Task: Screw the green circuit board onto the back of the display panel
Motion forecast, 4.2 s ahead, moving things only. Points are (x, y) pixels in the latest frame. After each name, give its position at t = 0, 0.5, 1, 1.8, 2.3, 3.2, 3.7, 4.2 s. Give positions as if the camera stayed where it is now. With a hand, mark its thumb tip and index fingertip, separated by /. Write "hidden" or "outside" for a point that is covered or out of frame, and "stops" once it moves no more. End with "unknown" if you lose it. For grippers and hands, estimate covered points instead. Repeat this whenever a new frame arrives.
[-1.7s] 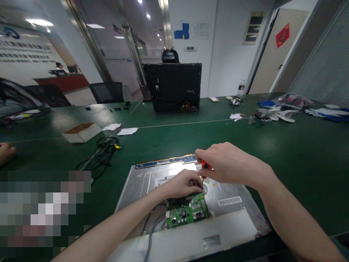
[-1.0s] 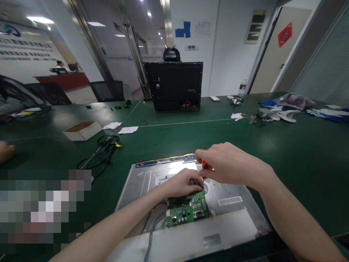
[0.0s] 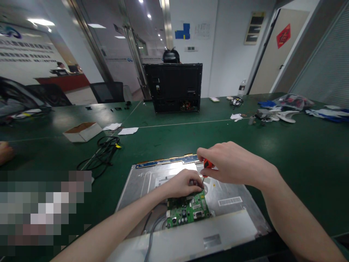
orange and black screwdriver: (207, 166) (217, 156) (224, 155) (244, 177) (238, 183) (226, 192) (226, 193) (227, 190)
left hand: (201, 192)/(203, 192) (178, 169)/(179, 166) (165, 180)/(166, 181) (202, 216)/(210, 220) (204, 213)/(210, 218) (221, 251)/(217, 227) stops
right hand: (205, 168)/(205, 165) (213, 161)/(213, 155) (222, 159)/(222, 154) (242, 172)/(246, 172) (237, 179)/(238, 178) (223, 186)/(224, 189) (222, 186)/(223, 190) (223, 180)/(226, 176)

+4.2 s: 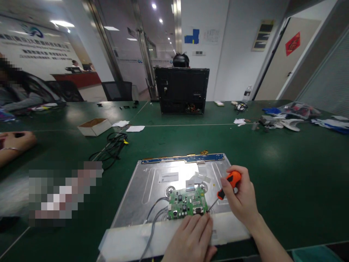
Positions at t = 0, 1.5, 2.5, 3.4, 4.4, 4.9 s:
orange and black screwdriver: (226, 188) (223, 191) (220, 196) (220, 197) (216, 196) (216, 195)
left hand: (215, 245)/(215, 222) (216, 241)/(212, 222) (215, 241)/(213, 220) (215, 245)/(209, 218) stops
right hand: (223, 178)/(226, 175) (220, 183)/(222, 180) (214, 193)/(216, 182) (220, 194)/(217, 183) (211, 198)/(211, 181) (218, 197)/(212, 179)

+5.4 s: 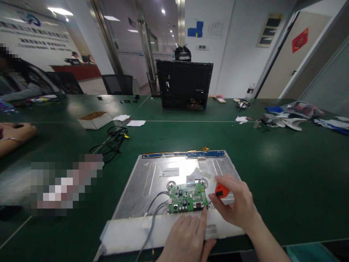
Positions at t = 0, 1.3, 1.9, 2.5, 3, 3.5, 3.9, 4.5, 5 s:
orange and black screwdriver: (218, 193) (219, 193) (221, 199) (219, 195) (218, 192) stops
right hand: (215, 193)/(214, 182) (217, 190)/(216, 181) (221, 197)/(218, 191) (215, 193)/(216, 183) (219, 195)/(214, 178) (214, 191)/(217, 179) (215, 194)/(214, 181) (219, 192)/(216, 179) (216, 192)/(215, 180)

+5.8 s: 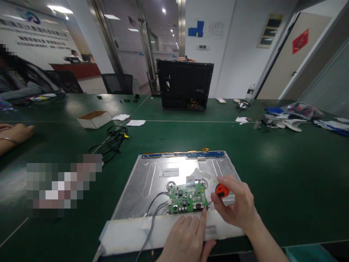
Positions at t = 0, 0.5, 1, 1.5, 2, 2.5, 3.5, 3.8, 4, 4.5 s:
right hand: (217, 191)/(216, 180) (222, 192)/(217, 176) (219, 192)/(219, 180) (223, 196)/(216, 179) (219, 194)/(221, 182) (219, 195)/(222, 183) (217, 193)/(220, 183) (221, 196)/(218, 181) (222, 196)/(218, 179) (217, 193)/(221, 179)

